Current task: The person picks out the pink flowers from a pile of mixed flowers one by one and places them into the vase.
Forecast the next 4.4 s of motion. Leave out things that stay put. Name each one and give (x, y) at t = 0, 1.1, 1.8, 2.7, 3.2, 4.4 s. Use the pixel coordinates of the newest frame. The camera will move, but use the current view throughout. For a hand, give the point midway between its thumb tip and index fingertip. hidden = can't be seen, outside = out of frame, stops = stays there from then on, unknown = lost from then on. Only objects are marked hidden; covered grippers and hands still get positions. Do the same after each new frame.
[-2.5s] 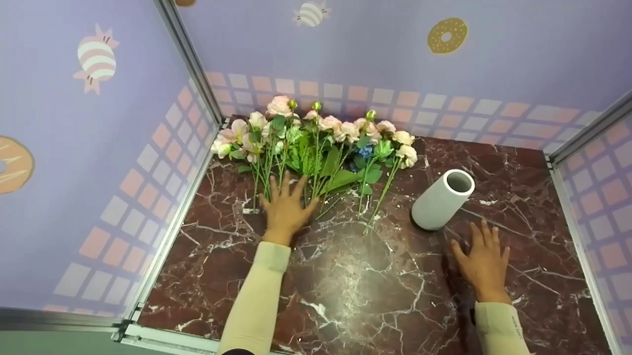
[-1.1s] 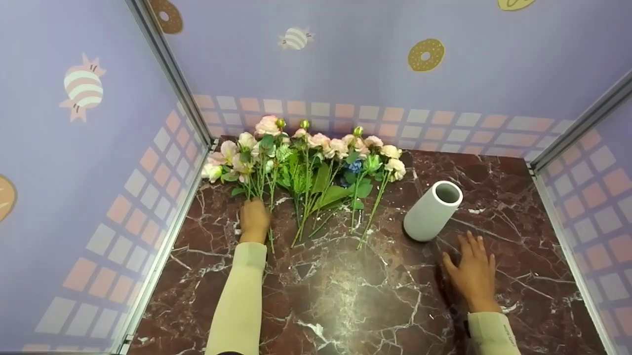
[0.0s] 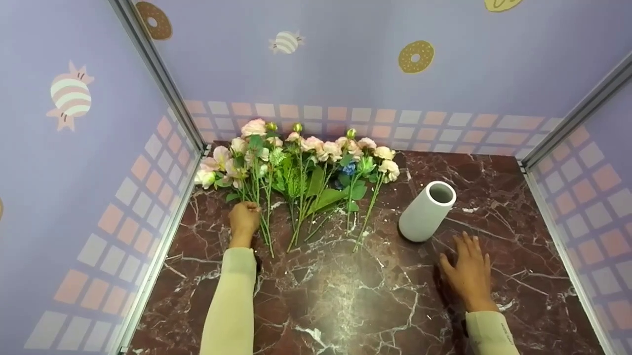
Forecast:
peach-pink rose stem with two blooms and leaves: (255, 155) (265, 149) (289, 152) (305, 151) (318, 152) (335, 155)
left hand: (256, 203) (267, 204) (288, 211) (300, 213) (310, 217) (328, 224)

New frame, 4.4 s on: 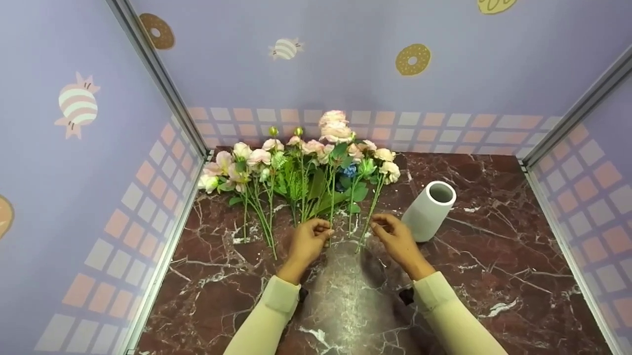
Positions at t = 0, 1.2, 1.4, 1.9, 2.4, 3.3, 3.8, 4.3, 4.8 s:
peach-pink rose stem with two blooms and leaves: (335, 157) (363, 164) (367, 165) (379, 166) (383, 167) (384, 169) (381, 168) (384, 170) (389, 170)
left hand: (329, 225) (348, 236) (350, 237) (353, 238) (354, 240) (360, 243) (360, 242) (360, 245) (365, 244)
right hand: (368, 218) (361, 201) (361, 200) (365, 199) (369, 195) (371, 197) (368, 200) (369, 199) (375, 200)

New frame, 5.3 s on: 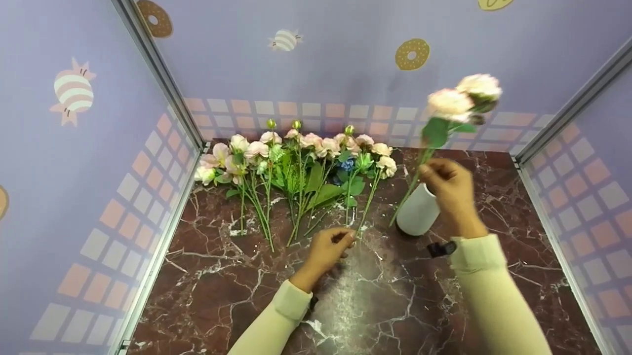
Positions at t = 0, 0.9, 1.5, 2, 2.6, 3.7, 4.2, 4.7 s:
peach-pink rose stem with two blooms and leaves: (440, 131) (520, 100) (494, 120) (490, 122) (481, 132) (462, 151) (454, 157) (458, 170)
left hand: (352, 231) (346, 229) (347, 231) (348, 233) (346, 234) (345, 235) (340, 234) (334, 232)
right hand: (416, 163) (480, 130) (459, 147) (457, 149) (454, 154) (442, 171) (436, 175) (438, 180)

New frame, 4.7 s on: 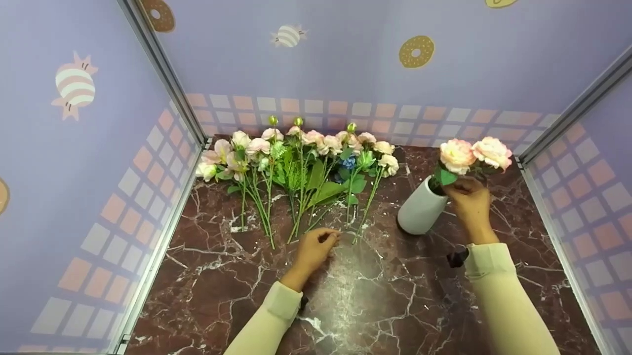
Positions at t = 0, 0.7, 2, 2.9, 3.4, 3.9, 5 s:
peach-pink rose stem with two blooms and leaves: (460, 170) (470, 177) stops
left hand: (335, 230) (309, 214) (270, 205) (269, 205) (274, 202) (274, 199) (289, 203)
right hand: (440, 180) (449, 185) (416, 236) (410, 240) (404, 243) (398, 233) (389, 230)

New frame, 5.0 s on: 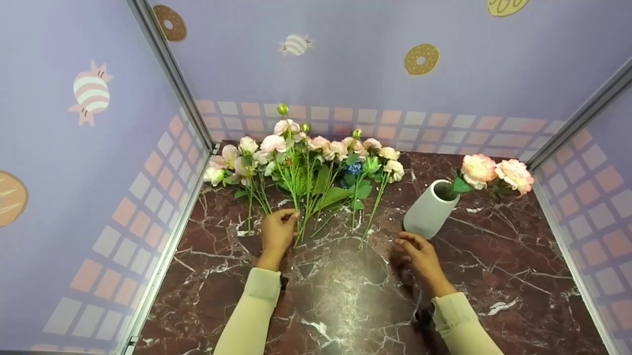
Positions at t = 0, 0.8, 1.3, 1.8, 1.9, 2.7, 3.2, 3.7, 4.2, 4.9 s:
pale pink flower stem with green bud: (287, 166) (316, 168) (339, 174) (358, 179) (363, 181) (374, 184) (377, 185) (385, 182) (456, 130) (455, 143)
left hand: (296, 208) (321, 216) (338, 227) (351, 237) (353, 238) (359, 242) (359, 244) (361, 243) (355, 244) (354, 242)
right hand: (395, 235) (384, 222) (372, 203) (368, 184) (368, 184) (373, 183) (378, 184) (385, 182) (441, 139) (446, 150)

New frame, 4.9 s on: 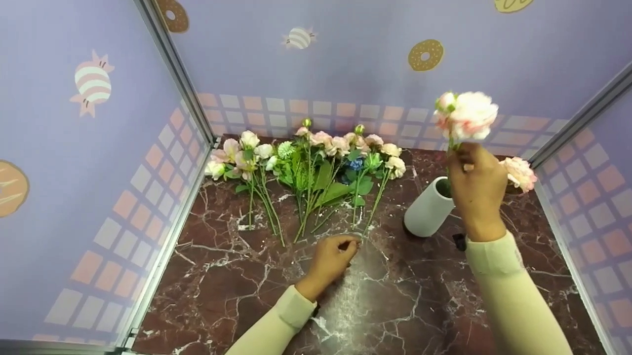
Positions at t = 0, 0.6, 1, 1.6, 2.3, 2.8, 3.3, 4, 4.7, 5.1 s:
pale pink flower stem with green bud: (459, 140) (439, 164) (444, 172) (443, 176) stops
left hand: (355, 238) (352, 238) (350, 238) (347, 239) (337, 234) (304, 201) (306, 200) stops
right hand: (450, 146) (433, 172) (433, 174) (438, 180) (437, 185) (425, 208) (406, 224) (397, 233) (393, 238) (392, 238)

